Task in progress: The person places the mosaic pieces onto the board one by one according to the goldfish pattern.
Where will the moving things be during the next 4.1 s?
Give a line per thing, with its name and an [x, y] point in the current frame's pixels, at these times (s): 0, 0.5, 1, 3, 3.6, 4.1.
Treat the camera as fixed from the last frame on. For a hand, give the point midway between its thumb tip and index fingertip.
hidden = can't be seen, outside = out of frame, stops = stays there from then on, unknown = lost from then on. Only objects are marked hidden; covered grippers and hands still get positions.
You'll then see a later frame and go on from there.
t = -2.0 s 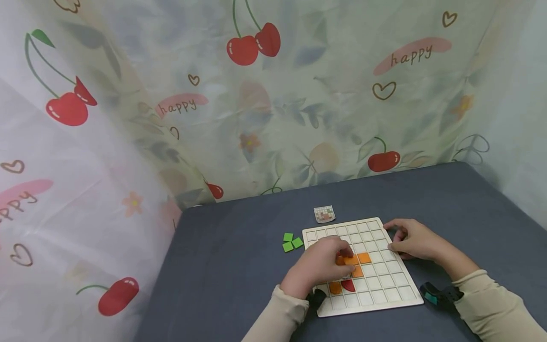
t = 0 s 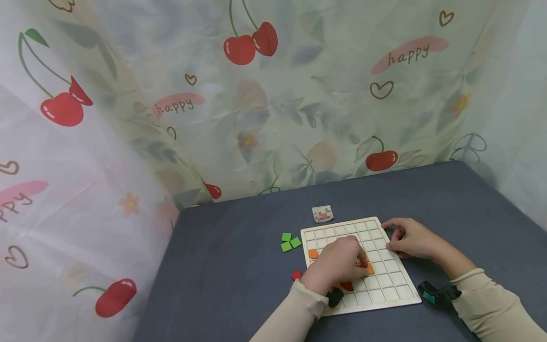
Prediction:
orange square tile: hidden hidden hidden [298, 290] [299, 288] [312, 279]
left hand: [364, 267] [368, 265] [347, 262] [302, 289] [304, 286] [314, 279]

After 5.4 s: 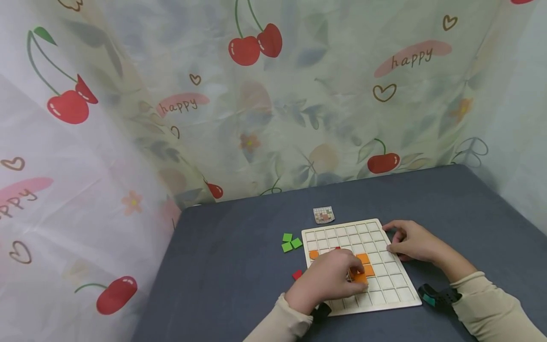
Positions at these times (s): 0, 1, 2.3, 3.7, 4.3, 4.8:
left hand: [361, 278] [357, 283] [354, 283] [298, 301] [297, 301] [302, 295]

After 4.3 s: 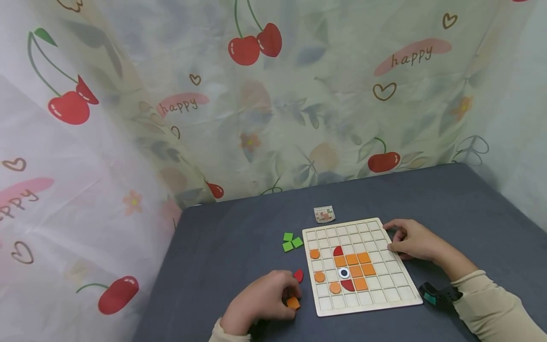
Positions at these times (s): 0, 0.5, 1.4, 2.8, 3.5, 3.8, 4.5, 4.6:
orange square tile: [293, 303] [299, 295] [349, 283] [373, 281] stops
left hand: [297, 301] [303, 294] [351, 282] [374, 280] [373, 282] [364, 277] [314, 267] [309, 268]

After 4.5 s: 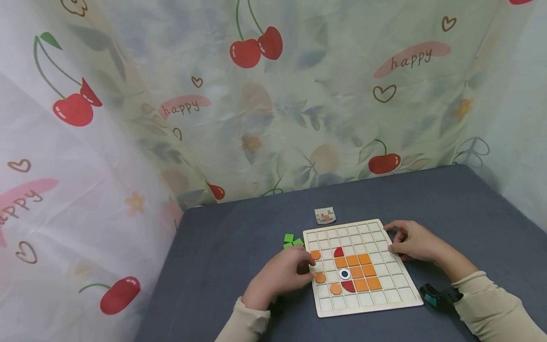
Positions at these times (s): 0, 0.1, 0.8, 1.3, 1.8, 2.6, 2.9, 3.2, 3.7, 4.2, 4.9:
red quarter-circle tile: [298, 277] [298, 277] [298, 279] [299, 282] [304, 280] [360, 273] [376, 279] [377, 280] [376, 277] [382, 278] [385, 280]
left hand: [315, 268] [310, 269] [301, 277] [301, 280] [307, 278] [359, 271] [374, 274] [374, 276] [372, 277] [375, 277] [376, 280]

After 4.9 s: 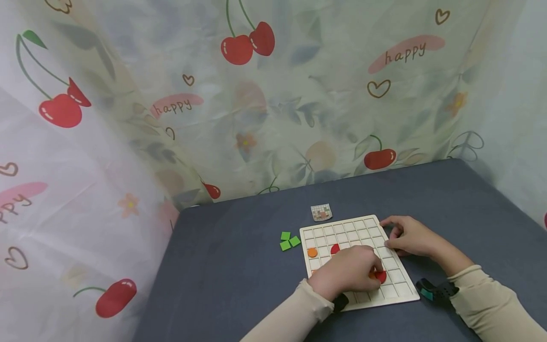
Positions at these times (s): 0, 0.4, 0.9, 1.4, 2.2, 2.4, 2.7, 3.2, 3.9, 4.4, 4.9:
green square tile: [285, 245] [285, 245] [285, 245] [285, 245] [285, 245] [285, 245] [285, 245] [285, 245] [285, 245] [315, 236] [359, 237]
left hand: [372, 276] [371, 276] [371, 271] [331, 241] [286, 239] [287, 242] [288, 242] [286, 244] [286, 243] [315, 236] [356, 236]

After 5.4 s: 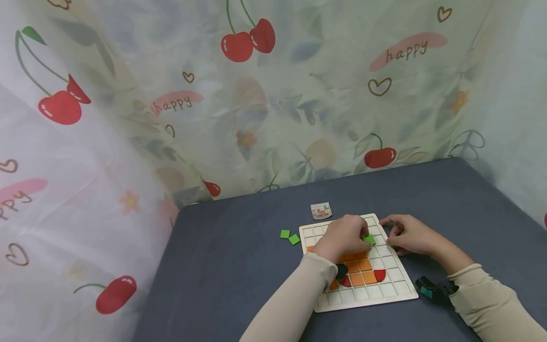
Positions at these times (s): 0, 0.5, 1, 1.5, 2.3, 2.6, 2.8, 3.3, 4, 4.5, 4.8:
green square tile: [285, 234] [285, 234] [285, 234] [285, 234] [285, 234] [283, 237] [280, 236] [307, 225] [357, 231] [363, 233] [363, 233]
left hand: [364, 240] [361, 242] [362, 239] [326, 222] [287, 232] [284, 236] [279, 237] [309, 224] [357, 228] [361, 233] [358, 234]

